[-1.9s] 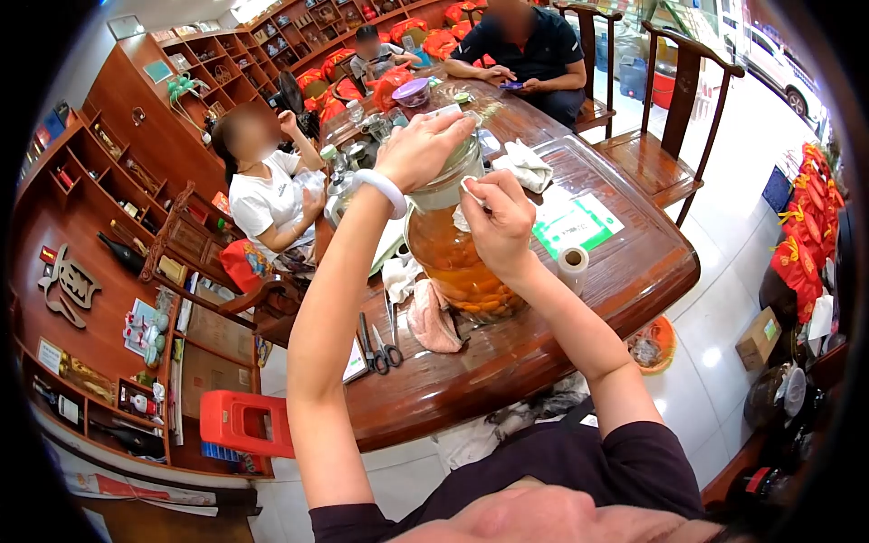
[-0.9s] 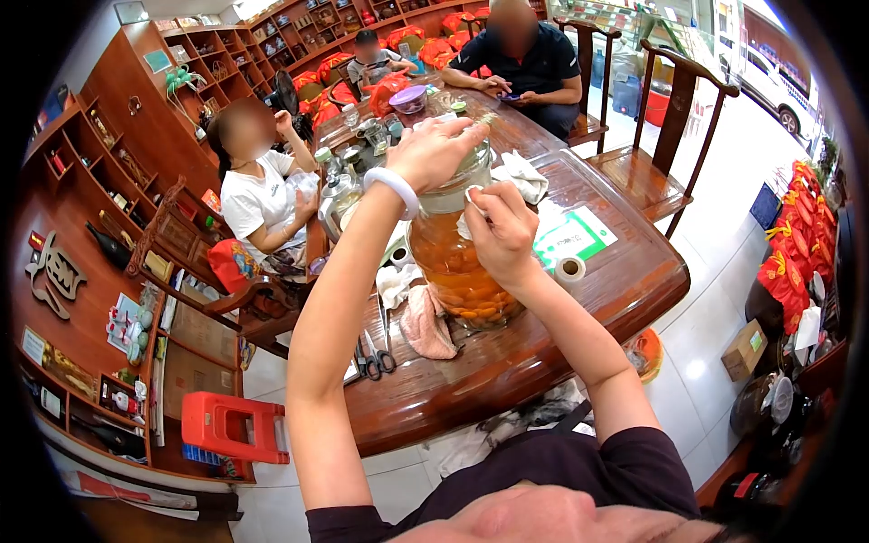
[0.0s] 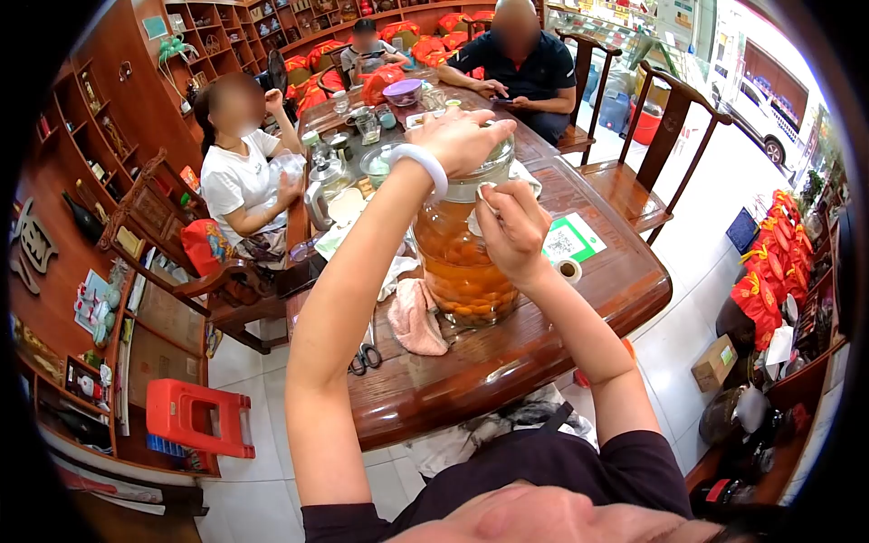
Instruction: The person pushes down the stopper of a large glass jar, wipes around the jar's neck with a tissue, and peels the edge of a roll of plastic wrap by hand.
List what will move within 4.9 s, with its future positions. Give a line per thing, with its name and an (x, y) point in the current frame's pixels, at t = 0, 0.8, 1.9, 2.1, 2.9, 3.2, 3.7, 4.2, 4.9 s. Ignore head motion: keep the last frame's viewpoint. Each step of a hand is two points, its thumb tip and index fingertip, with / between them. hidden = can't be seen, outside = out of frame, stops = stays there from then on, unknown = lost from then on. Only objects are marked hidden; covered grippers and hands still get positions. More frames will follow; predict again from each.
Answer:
crumpled white tissue: (477, 213) (492, 298) (511, 349) (505, 352) (513, 356) (512, 355) (513, 358) stops
left hand: (481, 136)/(493, 122) (459, 100)/(460, 96) (486, 340)/(486, 328) (485, 346)/(487, 340) (487, 350)/(490, 346) (490, 352)/(492, 348) (498, 349)/(496, 349) (495, 350)/(495, 347) (491, 352)/(488, 347)
right hand: (485, 198)/(486, 195) (488, 278)/(477, 276) (499, 339)/(496, 335) (502, 342)/(494, 337) (500, 347)/(498, 343) stops

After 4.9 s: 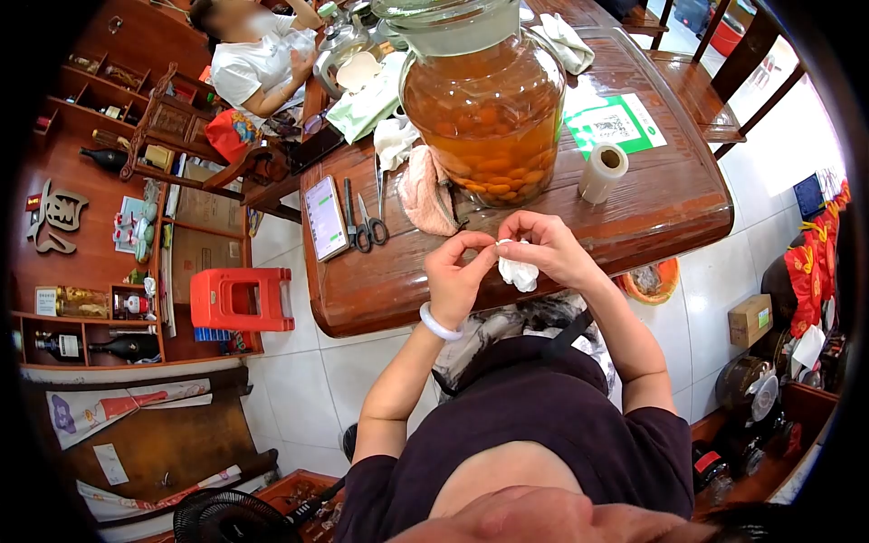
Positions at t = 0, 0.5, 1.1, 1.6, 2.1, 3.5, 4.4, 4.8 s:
crumpled white tissue: (517, 269) (511, 273) (514, 269) (519, 268) (516, 274) (515, 271) (506, 253) (502, 239)
left hand: (494, 248)/(491, 242) (493, 248)/(491, 245) (495, 243)/(496, 240) (497, 244)/(495, 238) (499, 247)/(497, 244) (502, 242)/(500, 240) (508, 247)/(507, 223) (488, 228)/(491, 221)
right hand: (503, 246)/(504, 244) (497, 252)/(503, 251) (507, 239)/(502, 245) (509, 239)/(504, 239) (506, 248)/(506, 250) (508, 241)/(506, 246) (509, 228)/(502, 222) (521, 227)/(511, 219)

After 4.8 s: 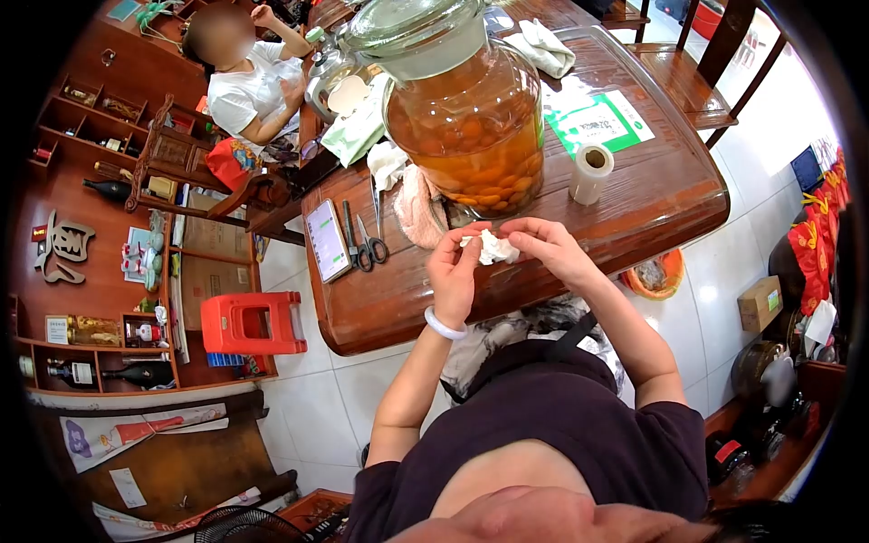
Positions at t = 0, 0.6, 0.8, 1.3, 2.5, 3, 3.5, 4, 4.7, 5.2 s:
left hand: (480, 239)/(482, 232) (481, 248)/(481, 234) (476, 246)/(475, 236) (490, 258)/(482, 247) (491, 260)/(490, 252) (490, 258)/(487, 254) (488, 260)/(484, 256) (483, 261)/(484, 255) (480, 257)/(476, 243) (482, 257)/(473, 240)
right hand: (512, 235)/(503, 228) (520, 226)/(513, 216) (506, 248)/(498, 249) (501, 247)/(501, 256) (505, 251)/(496, 262) (499, 256)/(495, 258) (494, 260)/(491, 260) (502, 251)/(493, 255) (519, 234)/(515, 235) (513, 240)/(510, 238)

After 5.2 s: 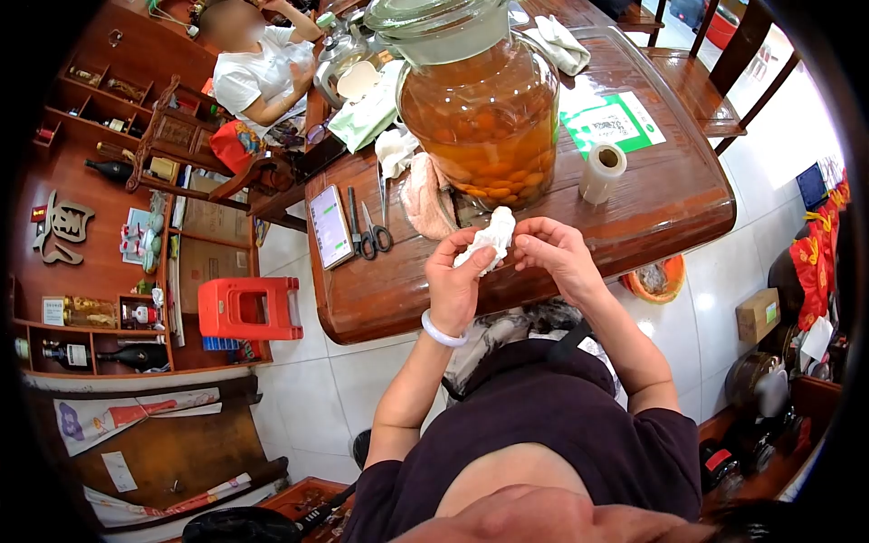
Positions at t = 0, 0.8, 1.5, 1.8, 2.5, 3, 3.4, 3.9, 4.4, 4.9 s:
crumpled white tissue: (492, 242) (493, 243) (494, 256) (493, 252) (492, 253) (494, 248) (492, 261) (493, 253) stops
left hand: (491, 251)/(482, 233) (494, 251)/(481, 241) (497, 256)/(492, 251) (496, 253)/(493, 248) (496, 256)/(490, 253) (490, 250)/(487, 244) (493, 264)/(490, 260) (490, 255)/(486, 252) (501, 258)/(491, 256) (500, 261)/(494, 255)
right hand: (524, 235)/(520, 233) (509, 245)/(506, 250) (504, 255)/(497, 263) (511, 246)/(509, 258) (502, 259)/(495, 262) (503, 254)/(496, 258) (501, 262)/(500, 269) (507, 253)/(503, 259) (505, 259)/(501, 259) (506, 260)/(498, 261)

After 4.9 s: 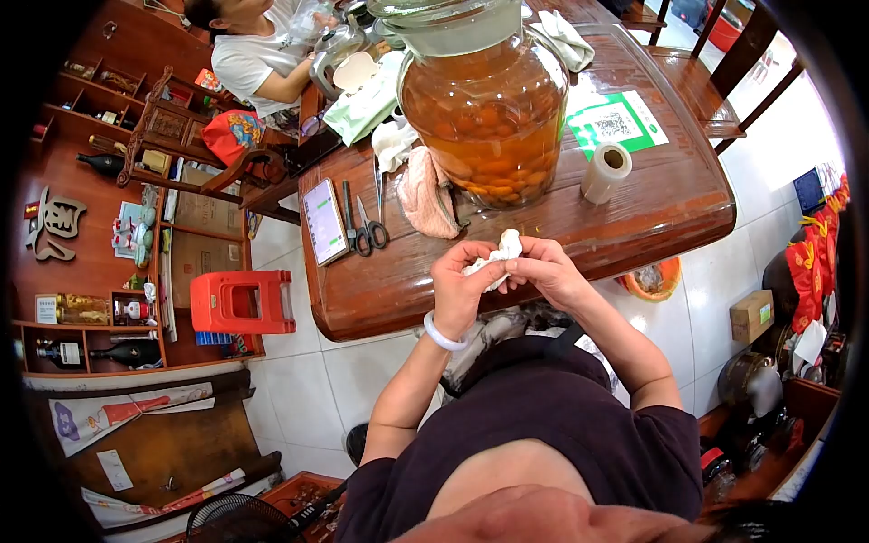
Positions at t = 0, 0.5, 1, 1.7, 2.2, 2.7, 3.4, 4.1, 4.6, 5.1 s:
crumpled white tissue: (498, 257) (497, 250) (497, 249) (503, 251) (507, 254) (498, 264) (488, 266) (491, 268) (490, 292) (512, 221)
left hand: (502, 262)/(495, 256) (496, 255)/(490, 249) (496, 256)/(488, 245) (501, 261)/(493, 251) (508, 265)/(500, 258) (511, 272)/(504, 267) (488, 262)/(487, 256) (482, 261)/(492, 250) (482, 288)/(483, 283) (508, 231)/(509, 220)
right hand: (509, 262)/(499, 262) (513, 251)/(505, 252) (524, 237)/(522, 229) (527, 229)/(530, 218) (527, 232)/(530, 220) (511, 246)/(517, 232) (505, 251)/(511, 242) (511, 255)/(515, 249) (507, 274)/(509, 267) (593, 232)/(597, 226)

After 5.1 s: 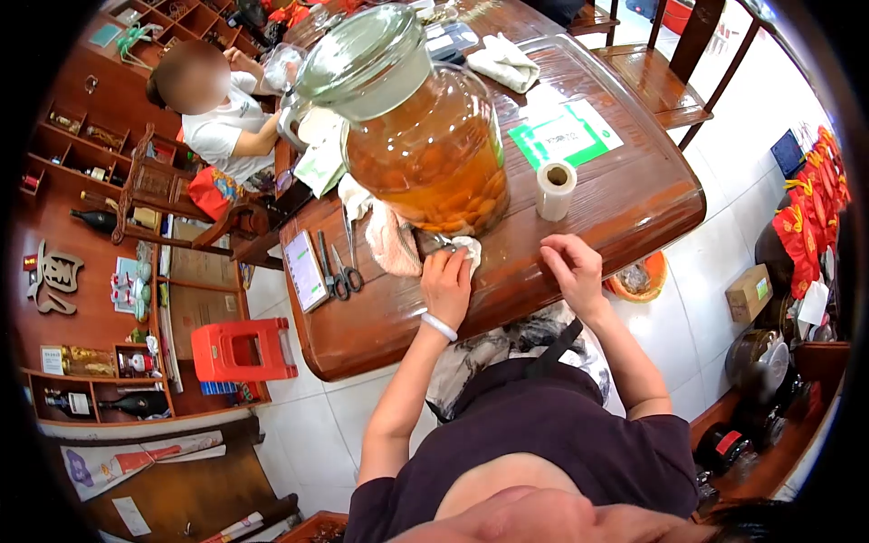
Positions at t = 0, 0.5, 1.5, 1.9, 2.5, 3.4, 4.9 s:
crumpled white tissue: (466, 252) (503, 225) (560, 196) (489, 240) (531, 189) (525, 212) (525, 212)
roll of plastic wrap: (555, 190) (556, 184) (616, 221) (639, 223) (613, 234) (422, 286) (414, 296)
left hand: (468, 262)/(467, 251) (520, 269)/(504, 239) (574, 243)/(560, 209) (514, 293)/(493, 256) (568, 247)/(536, 202) (402, 295)/(433, 266) (418, 291)/(427, 275)
right hand: (547, 250)/(550, 244) (536, 197)/(553, 161) (610, 213)/(619, 195) (635, 213)/(645, 195) (610, 225)/(616, 203) (450, 283)/(451, 272) (450, 306)/(451, 294)

